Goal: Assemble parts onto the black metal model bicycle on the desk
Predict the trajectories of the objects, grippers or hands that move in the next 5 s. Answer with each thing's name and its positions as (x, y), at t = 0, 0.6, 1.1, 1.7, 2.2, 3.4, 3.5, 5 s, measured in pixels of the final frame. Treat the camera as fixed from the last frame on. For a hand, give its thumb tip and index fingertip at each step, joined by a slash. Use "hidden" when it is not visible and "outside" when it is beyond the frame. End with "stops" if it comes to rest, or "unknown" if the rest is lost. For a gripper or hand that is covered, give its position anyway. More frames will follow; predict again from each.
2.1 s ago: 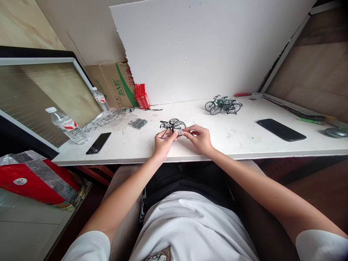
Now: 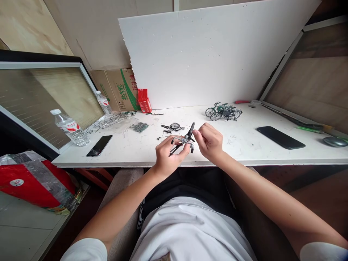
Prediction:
black model bicycle frame with front wheel: (183, 139) (179, 135) (182, 136) (181, 136) (181, 136) (177, 134) stops
left hand: (189, 145)/(186, 145) (183, 138)/(180, 140) (184, 140)/(182, 142) (182, 138)/(180, 141) (182, 138)/(180, 141) (181, 137)/(180, 135) stops
right hand: (195, 131)/(201, 142) (191, 132)/(191, 136) (194, 128)/(193, 143) (189, 133)/(190, 137) (195, 129)/(190, 143) (187, 131)/(188, 135) (185, 133)/(188, 135) (186, 134)/(188, 133)

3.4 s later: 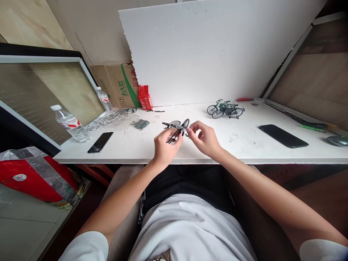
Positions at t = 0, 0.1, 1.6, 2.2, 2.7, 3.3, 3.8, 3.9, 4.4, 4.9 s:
right hand: (188, 128)/(190, 133) (187, 130)/(189, 132) (188, 131)/(189, 131) (189, 132)/(192, 132) (190, 131)/(192, 131) (191, 133)/(192, 136) (191, 133)/(193, 135) (191, 133)/(194, 135) (195, 131)/(198, 143) (191, 130)/(192, 131)

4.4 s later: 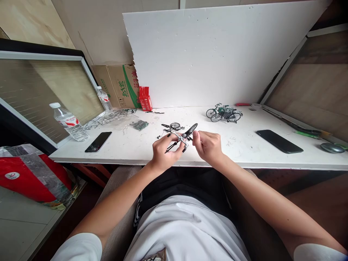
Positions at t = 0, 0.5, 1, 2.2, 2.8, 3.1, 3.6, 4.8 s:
left hand: (184, 141)/(182, 139) (180, 136)/(177, 136) (179, 137)/(179, 132) (178, 136)/(177, 133) (177, 135)/(178, 133) (177, 136)/(178, 131) (177, 139)/(181, 131) (176, 135)/(180, 131)
right hand: (194, 134)/(196, 145) (190, 132)/(191, 134) (191, 131)/(188, 136) (189, 132)/(189, 135) (190, 126)/(185, 137) (188, 134)/(188, 132) (191, 129)/(187, 137) (189, 127)/(187, 137)

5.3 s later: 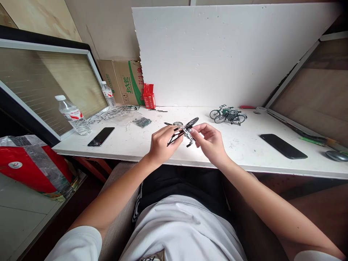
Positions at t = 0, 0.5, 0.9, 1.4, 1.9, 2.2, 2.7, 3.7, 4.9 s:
black model bicycle frame with front wheel: (184, 133) (188, 135) (187, 136) (191, 132) (189, 133) (185, 137) (183, 137) (185, 145) (184, 146)
left hand: (181, 134)/(185, 130) (183, 138)/(190, 132) (182, 139)/(188, 133) (183, 141)/(195, 130) (188, 138)/(185, 116) (191, 143)/(188, 127) (190, 138)/(190, 129) (191, 148)/(191, 130) (189, 147)/(188, 134)
right hand: (191, 129)/(192, 133) (195, 126)/(191, 137) (194, 125)/(190, 134) (193, 127)/(192, 130) (191, 132)/(189, 134) (188, 137)/(182, 134) (189, 138)/(182, 136) (191, 137)/(193, 146) (190, 137)/(193, 147)

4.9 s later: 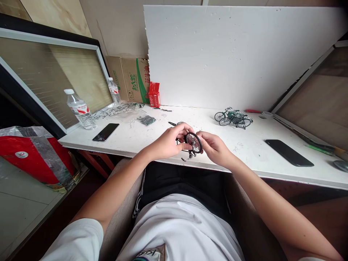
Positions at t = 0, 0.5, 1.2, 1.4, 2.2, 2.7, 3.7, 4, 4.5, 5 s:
left hand: (195, 148)/(194, 135) (196, 148)/(197, 129) (196, 146)/(194, 128) (195, 148)/(195, 129) (196, 147)/(194, 130) (197, 150)/(196, 132) (199, 145)/(196, 126) (199, 149)/(198, 130) (199, 146)/(196, 127) (199, 150)/(198, 132)
right hand: (197, 137)/(198, 147) (198, 134)/(197, 149) (197, 137)/(197, 144) (196, 137)/(197, 148) (197, 140)/(196, 140) (197, 137)/(199, 148) (195, 135)/(196, 139) (194, 136)/(193, 143) (197, 140)/(196, 139) (196, 138)/(193, 145)

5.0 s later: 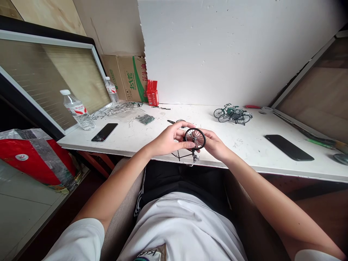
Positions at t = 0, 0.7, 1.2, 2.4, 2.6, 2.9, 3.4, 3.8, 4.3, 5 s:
left hand: (198, 147)/(197, 130) (197, 142)/(195, 124) (196, 142)/(195, 126) (194, 149)/(195, 133) (194, 145)/(194, 130) (193, 142)/(194, 126) (192, 140)/(194, 127) (192, 140)/(192, 128) (192, 144)/(190, 129) (195, 142)/(196, 127)
right hand: (195, 136)/(192, 143) (195, 137)/(193, 136) (193, 136)/(194, 137) (188, 140)/(193, 149) (193, 132)/(192, 143) (194, 135)/(192, 134) (193, 135)/(190, 135) (194, 135)/(190, 138) (193, 134)/(191, 143) (194, 134)/(191, 133)

